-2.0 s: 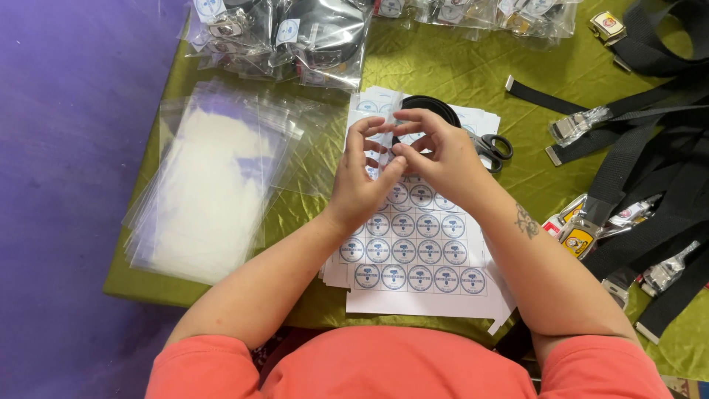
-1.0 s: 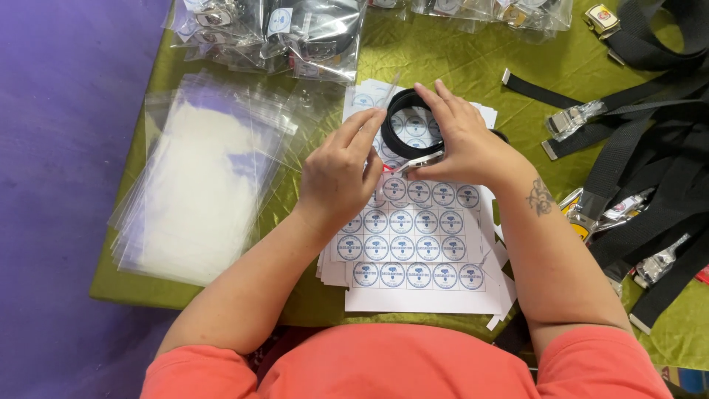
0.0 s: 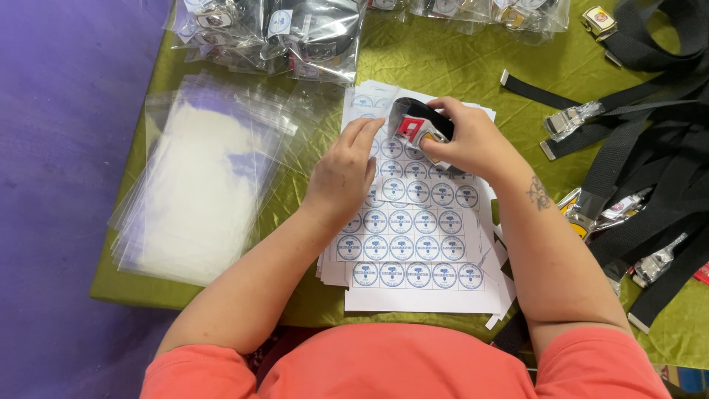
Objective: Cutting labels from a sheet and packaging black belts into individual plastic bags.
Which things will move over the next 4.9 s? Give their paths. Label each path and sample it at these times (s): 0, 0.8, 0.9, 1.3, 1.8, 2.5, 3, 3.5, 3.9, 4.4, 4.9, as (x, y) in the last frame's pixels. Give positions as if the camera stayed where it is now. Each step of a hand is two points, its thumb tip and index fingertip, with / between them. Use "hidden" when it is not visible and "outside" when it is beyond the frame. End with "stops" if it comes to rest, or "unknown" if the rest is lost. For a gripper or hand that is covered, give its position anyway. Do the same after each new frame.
coiled black belt with buckle: (424, 127) (439, 139) (432, 149) (424, 167) (429, 168) (418, 166) (452, 150) (434, 159) (432, 155) (422, 166) (431, 179)
clear plastic bag: (335, 129) (331, 136) (329, 138) (331, 143) (330, 142) (325, 137) (356, 119) (346, 117) (343, 124) (357, 117) (364, 122)
left hand: (366, 158)/(381, 119) (401, 186)/(396, 145) (399, 185)/(395, 145) (401, 191)/(395, 146) (386, 181)/(404, 142) (409, 177)/(419, 135) (402, 136)/(397, 140) (402, 156)/(390, 131) (403, 153)/(386, 121) (416, 168)/(383, 118) (426, 185)/(399, 130)
right hand: (422, 149)/(429, 111) (446, 145)/(431, 119) (444, 163)/(424, 125) (439, 181)/(429, 137) (443, 186)/(440, 145) (423, 181)/(412, 141) (453, 164)/(451, 112) (438, 181)/(448, 114) (439, 179)/(465, 106) (430, 190)/(465, 107) (433, 179)/(447, 121)

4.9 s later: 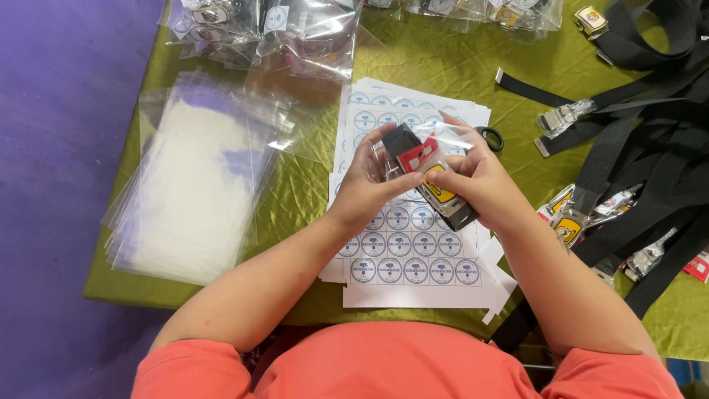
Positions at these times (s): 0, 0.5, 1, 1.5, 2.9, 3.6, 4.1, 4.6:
coiled black belt with buckle: (429, 175) (441, 160) (432, 171) (434, 161) (416, 174) (414, 168) (413, 151) (401, 161)
clear plastic bag: (360, 120) (374, 107) (377, 122) (384, 114) (361, 112) (366, 109) (361, 111) (367, 127)
left hand: (423, 183)/(396, 128) (393, 145)/(312, 109) (402, 161)/(400, 160) (443, 205)/(448, 170) (418, 171)/(389, 128) (416, 161)/(399, 134) (399, 153)/(397, 150) (404, 159)/(403, 159)
right hand: (430, 177)/(443, 119) (436, 159)/(438, 135) (425, 171)/(426, 148) (437, 159)/(436, 135) (419, 175)/(413, 147) (416, 173)/(412, 143) (411, 173)/(407, 149) (404, 196)/(413, 142)

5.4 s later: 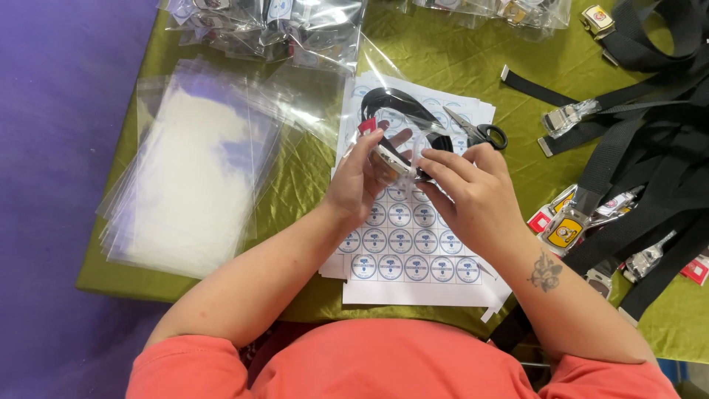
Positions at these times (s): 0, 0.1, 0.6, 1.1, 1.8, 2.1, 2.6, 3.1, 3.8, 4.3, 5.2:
coiled black belt with buckle: (402, 133) (405, 130) (407, 125) (403, 124) (412, 116) (400, 119) (399, 126) (403, 125) (404, 124) (400, 140) (399, 126)
clear plastic bag: (360, 109) (362, 107) (375, 110) (378, 111) (415, 130) (405, 130) (407, 139) (412, 141) (409, 135) (419, 153) (423, 140)
left hand: (380, 131)/(388, 141) (384, 131)/(391, 130) (417, 160)/(413, 144) (390, 135)/(382, 115) (411, 158)/(408, 131) (373, 130)/(354, 105) (374, 137)/(369, 113) (385, 144)/(370, 117) (363, 121)/(359, 109) (394, 132)/(382, 91) (327, 122)/(335, 98)
right hand: (423, 182)/(417, 162) (422, 178)/(417, 166) (420, 179)/(416, 168) (413, 177)/(410, 162) (416, 173)/(417, 151) (410, 177)/(407, 155) (390, 189)/(393, 155) (407, 181)/(404, 159) (414, 169)/(409, 153) (411, 185)/(419, 144) (426, 165)/(440, 150)

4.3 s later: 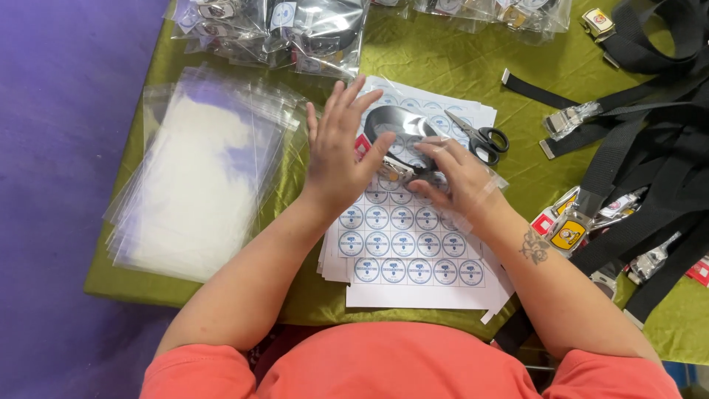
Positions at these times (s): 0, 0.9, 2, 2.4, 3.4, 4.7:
coiled black belt with buckle: (399, 142) (398, 129) (395, 127) (394, 122) (407, 115) (408, 111)
clear plastic bag: (419, 155) (423, 143) (423, 142) (426, 135) (443, 122) (440, 118)
black-handled scissors: (480, 137) (480, 137) (480, 137) (480, 137) (480, 137) (539, 116)
strip of blue logo labels: hidden (416, 182) (416, 182) (416, 182) (416, 182) (418, 132)
left hand: (392, 135)/(381, 94) (327, 125)/(335, 101) (329, 132)/(334, 109) (360, 130)/(358, 109) (390, 139)/(391, 129) (374, 147)/(374, 141)
right hand: (411, 187)/(418, 146) (426, 167)/(439, 152) (428, 178)/(437, 140) (450, 162)/(433, 131) (490, 149)/(497, 137) (493, 147)/(503, 132)

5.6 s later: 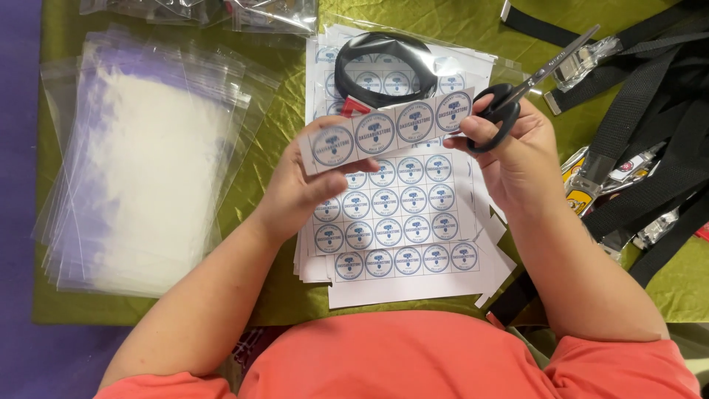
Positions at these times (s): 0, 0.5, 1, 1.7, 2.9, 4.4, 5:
black-handled scissors: (521, 91) (418, 160) (383, 196) (380, 195) (375, 191) (377, 186) (378, 184)
strip of blue logo labels: (390, 130) (301, 143) (310, 151) (322, 161) (319, 162) (323, 166) (314, 172)
left hand: (345, 181)/(358, 131) (331, 122)/(329, 130) (337, 138)/(334, 151) (354, 152)/(345, 163) (353, 152)/(347, 161) (345, 149)/(340, 162) (348, 150)/(342, 163)
right hand: (466, 124)/(478, 111) (389, 188)/(399, 169) (384, 229)/(369, 208) (380, 224)/(367, 202) (370, 219)/(363, 206) (363, 214)/(371, 210) (364, 212)/(371, 208)

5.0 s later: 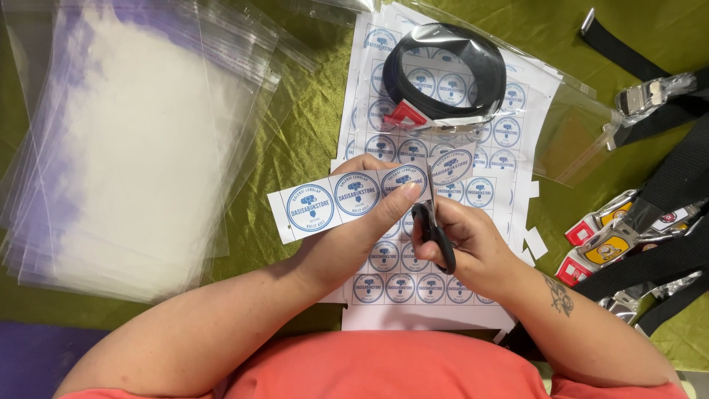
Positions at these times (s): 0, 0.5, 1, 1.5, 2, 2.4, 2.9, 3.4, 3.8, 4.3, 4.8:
black-handled scissors: (433, 219) (434, 217) (433, 216) (436, 209) (474, 204) (481, 206) stops
strip of blue logo labels: (360, 194) (352, 197) (354, 197) (324, 170) (328, 163) (351, 179) (378, 195) (395, 208) stops
single cut blue logo label: (452, 167) (454, 167) (454, 171) (430, 182) (430, 182) (500, 181) (580, 181) (654, 181) (553, 158) (477, 148) (452, 157)
left hand: (413, 183)/(394, 189) (412, 182)/(391, 185) (414, 185)/(393, 187) (393, 141)/(385, 152) (398, 167)/(375, 144) (405, 185)/(403, 161) (395, 180)/(426, 176) (421, 197)/(398, 137) (383, 158)/(378, 103) (398, 147)/(414, 96) (398, 152)/(414, 102)
right hand: (412, 249)/(413, 238) (413, 244)/(414, 236) (412, 243)/(415, 238) (417, 235)/(430, 228) (487, 229)/(508, 206) (437, 197)/(433, 177) (450, 185)/(451, 179) (647, 166)/(648, 167) (553, 141)/(552, 128) (496, 129)/(491, 120) (484, 148)/(476, 133)

